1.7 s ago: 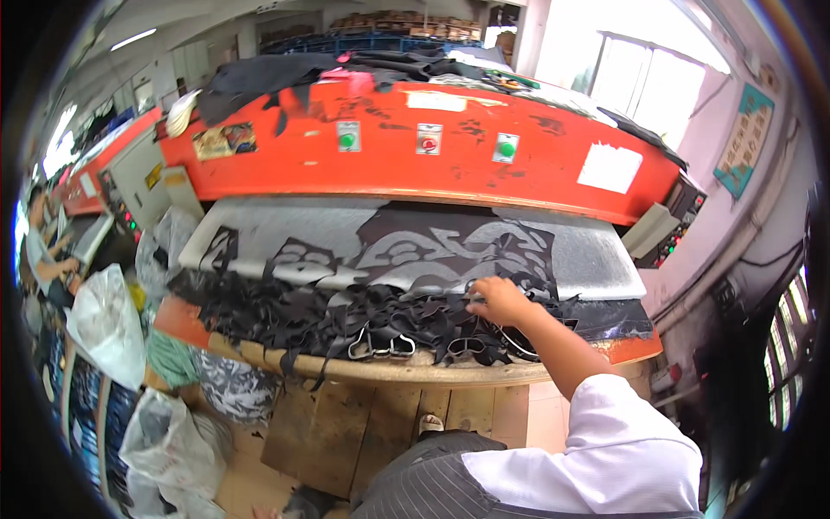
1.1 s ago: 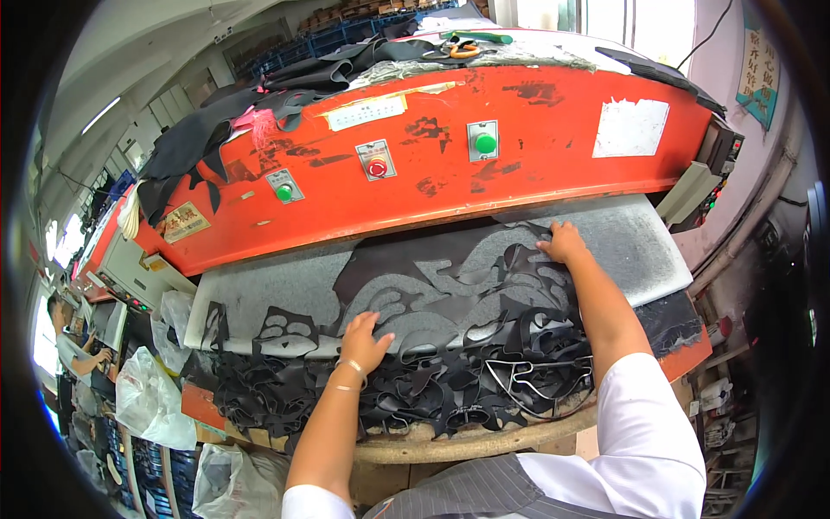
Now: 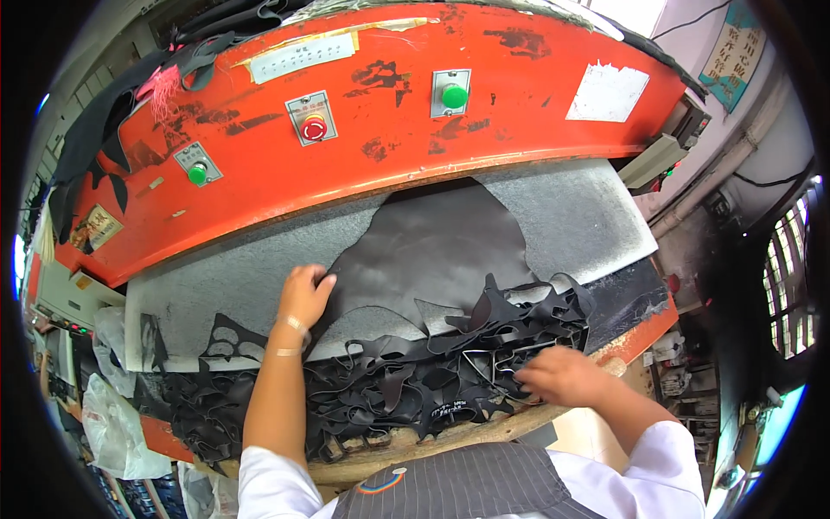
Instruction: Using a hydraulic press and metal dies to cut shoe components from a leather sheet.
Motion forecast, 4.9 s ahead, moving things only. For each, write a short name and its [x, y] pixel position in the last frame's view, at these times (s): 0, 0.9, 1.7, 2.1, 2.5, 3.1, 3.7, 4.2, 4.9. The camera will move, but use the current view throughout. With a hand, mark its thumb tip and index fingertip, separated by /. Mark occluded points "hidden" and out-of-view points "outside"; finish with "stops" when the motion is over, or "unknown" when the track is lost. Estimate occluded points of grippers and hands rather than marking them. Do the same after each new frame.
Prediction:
large curved metal cutting die: [512, 366] [515, 365] [349, 278] [338, 278] [339, 277] [333, 272] hidden hidden [334, 286]
black leather sheet: [434, 253] [393, 259] [416, 259] stops
sliding press table with grey cutting board: [402, 285] [402, 285] [402, 285] [402, 285] [402, 285] [402, 285] [402, 285] [371, 341] [374, 293]
left hand: [334, 281]/[322, 277] [443, 296]/[441, 262] [288, 334]/[278, 314] [288, 333]/[272, 309] [289, 336]/[273, 311] [289, 333]/[269, 306] [184, 317]/[193, 318] [367, 495]/[360, 490] [312, 403]/[309, 401]
right hand: [533, 389]/[526, 373] [505, 406]/[499, 401] [376, 259]/[388, 256] [371, 261]/[381, 247] [386, 300]/[396, 258] [386, 298]/[399, 253] [523, 185]/[571, 155] [413, 491]/[401, 467] [387, 408]/[386, 383]

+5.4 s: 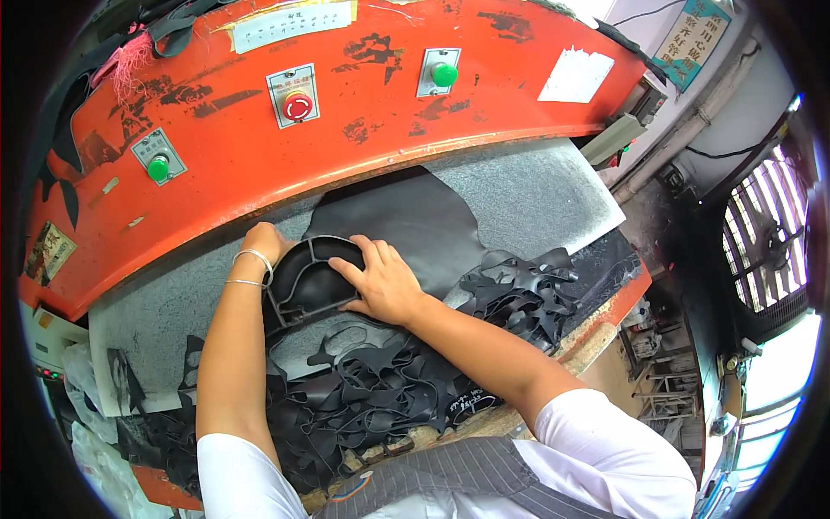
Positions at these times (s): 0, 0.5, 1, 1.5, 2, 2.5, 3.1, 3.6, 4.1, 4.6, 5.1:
large curved metal cutting die: [315, 276] [443, 213] [511, 227] [530, 251] [529, 247] [360, 280] [326, 287] [334, 280] [339, 281] stops
black leather sheet: [389, 234] [371, 228] [339, 245] [345, 273] [345, 274] [331, 267] [314, 278] [324, 271] stops
left hand: [296, 243]/[277, 242] [297, 264]/[283, 264] [306, 276]/[286, 257] [372, 425]/[358, 384] [278, 298]/[256, 288] [274, 286]/[257, 280] [283, 359]/[274, 353] [339, 344]/[323, 335] [334, 339]/[323, 331] [338, 341]/[325, 333] [356, 356]/[340, 338]
right hand: [351, 307]/[336, 259] [461, 255]/[491, 212] [518, 255]/[542, 225] [508, 243]/[499, 242] [530, 227]/[518, 224] [369, 256]/[368, 245] [324, 268]/[323, 259] [390, 245]/[379, 211] [408, 264]/[395, 240] [414, 292]/[405, 268] [416, 310]/[406, 278]

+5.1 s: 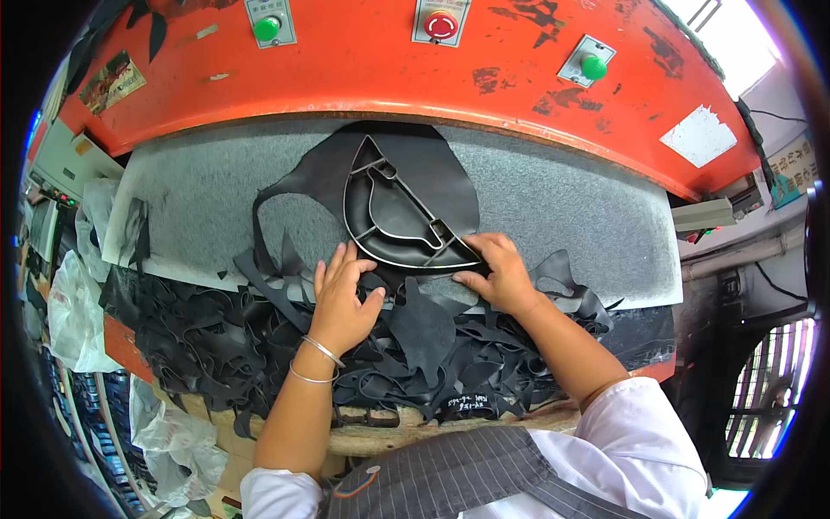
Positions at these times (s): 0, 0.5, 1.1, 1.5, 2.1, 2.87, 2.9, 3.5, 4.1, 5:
large curved metal cutting die: [399, 217] [398, 211] [381, 217] [381, 225] [399, 237] [383, 204] [382, 206] [355, 218] [369, 216] [342, 214]
left hand: [378, 293]/[370, 268] [375, 297]/[366, 278] [376, 300]/[362, 306] [376, 300]/[363, 308] [373, 299]/[362, 303] [379, 305]/[385, 289] [379, 306]/[385, 288] [354, 304]/[340, 308] [338, 301]/[343, 284] [375, 340]/[373, 312]
right hand: [458, 276]/[464, 240] [455, 276]/[460, 233] [430, 281]/[438, 241] [430, 286]/[438, 248] [365, 232]/[352, 224] [434, 192]/[438, 192] [432, 197]/[435, 197] [405, 244]/[414, 208] [479, 348]/[473, 297] [395, 307]/[400, 244]

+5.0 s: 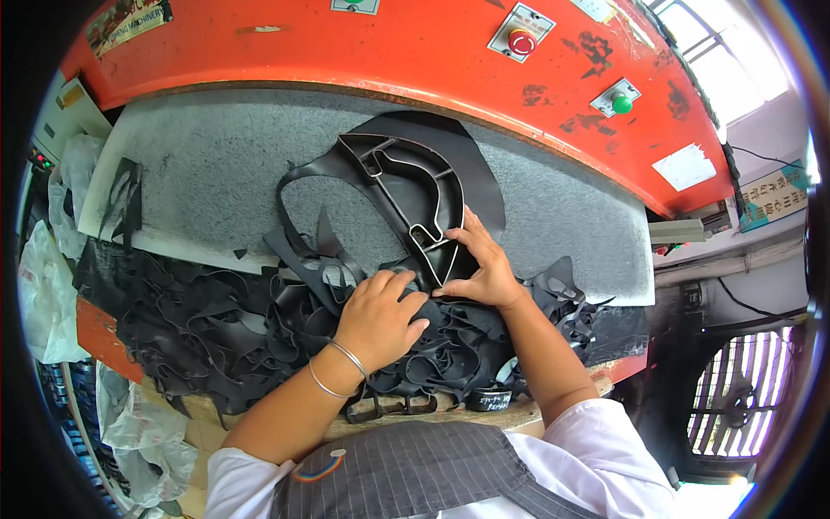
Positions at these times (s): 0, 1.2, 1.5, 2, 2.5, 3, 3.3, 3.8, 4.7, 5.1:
large curved metal cutting die: [412, 197] [423, 212] [422, 217] [432, 227] [496, 409] [496, 409] [496, 409] [496, 409] [488, 172] [439, 142]
black leather sheet: [415, 188] [415, 188] [415, 188] [415, 188] [415, 188] [415, 188] [415, 188] [415, 188] [410, 175] [398, 189]
sliding press table with grey cutting board: [376, 208] [376, 208] [376, 208] [376, 208] [376, 208] [376, 208] [378, 218] [385, 219] stops
left hand: [424, 327]/[421, 299] [418, 303]/[408, 299] [421, 306]/[410, 301] [421, 306]/[411, 299] [282, 262]/[275, 274] [348, 442]/[322, 451] [363, 454]/[356, 446] [358, 437]/[346, 424] [309, 168]/[314, 153] [293, 185]/[291, 171]
right hand: [437, 294]/[448, 232] [438, 302]/[447, 223] [436, 304]/[449, 238] [437, 303]/[449, 232] [719, 252]/[734, 246] [629, 359]/[662, 353] [416, 456]/[421, 437] [425, 440]/[428, 407] [496, 241]/[502, 214] [452, 210]/[458, 181]

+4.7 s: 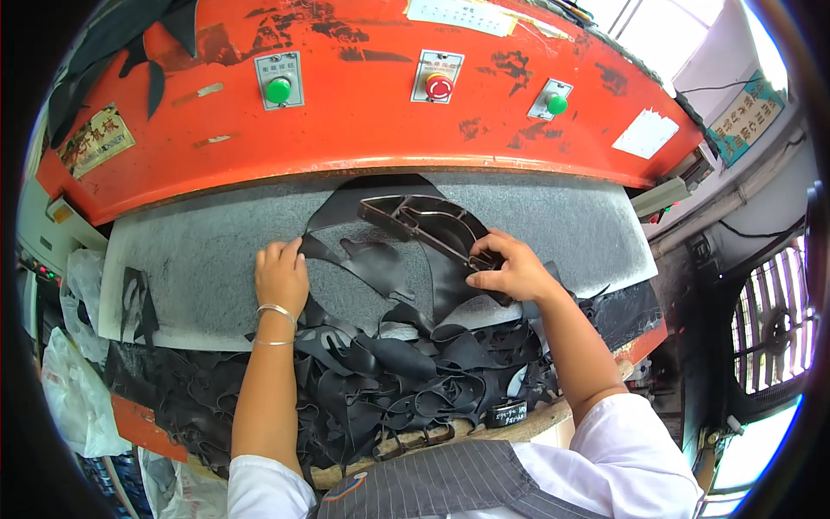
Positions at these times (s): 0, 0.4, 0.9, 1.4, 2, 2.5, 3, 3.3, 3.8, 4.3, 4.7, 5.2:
large curved metal cutting die: [434, 234] [391, 215] [391, 220] [393, 212] [399, 237] [399, 237] [399, 237] [399, 237] [380, 234] [483, 187] [520, 242] [497, 313]
sliding press table with grey cutting board: [383, 272] [383, 272] [383, 272] [383, 272] [383, 272] [383, 272] [387, 275] [382, 268] [380, 246] stops
left hand: [295, 259]/[295, 244] [285, 278]/[280, 267] [324, 233]/[307, 208] [320, 228]/[308, 210] [311, 230]/[297, 216] [285, 269]/[271, 298] [439, 483]/[433, 473] [438, 475]/[427, 466] [332, 268]/[296, 229] [329, 255]/[300, 220] [462, 289]/[440, 255] [568, 337]/[553, 320]
right hand: [470, 282]/[471, 254] [426, 264]/[426, 234] [443, 274]/[450, 220] [445, 267]/[450, 215] [523, 213]/[543, 179] [654, 185]/[674, 178] [457, 474]/[453, 458] [452, 467]/[450, 453] [420, 273]/[448, 227] [503, 237]/[518, 213] [552, 303]/[531, 277] [589, 367]/[582, 339]

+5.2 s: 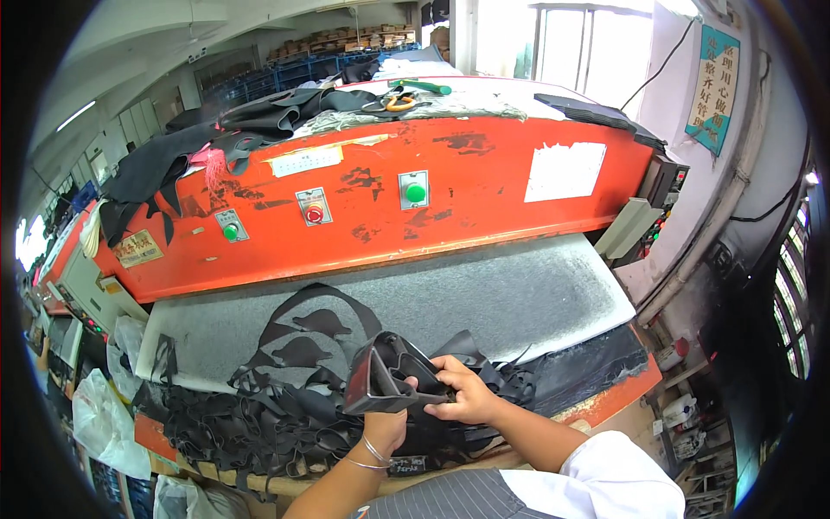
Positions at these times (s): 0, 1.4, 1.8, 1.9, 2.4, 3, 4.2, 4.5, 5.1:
small black cutting die with white writing: [407, 465] [407, 465] [407, 465] [407, 465] [400, 459] [294, 339] [277, 362] stops
sliding press table with grey cutting board: [389, 331] [389, 331] [389, 331] [389, 331] [389, 331] [389, 331] [389, 331] [389, 331] [310, 383]
bunch of cut black leather pieces: [402, 370] outside hidden hidden hidden hidden hidden hidden hidden
right hand: [427, 412]/[424, 388] [246, 353]/[225, 338] [441, 235]/[426, 223] [432, 335]/[417, 330] [401, 480]/[396, 461] [298, 350]/[302, 335] [446, 246]/[491, 231] [368, 441]/[373, 425] [353, 497]/[349, 478]

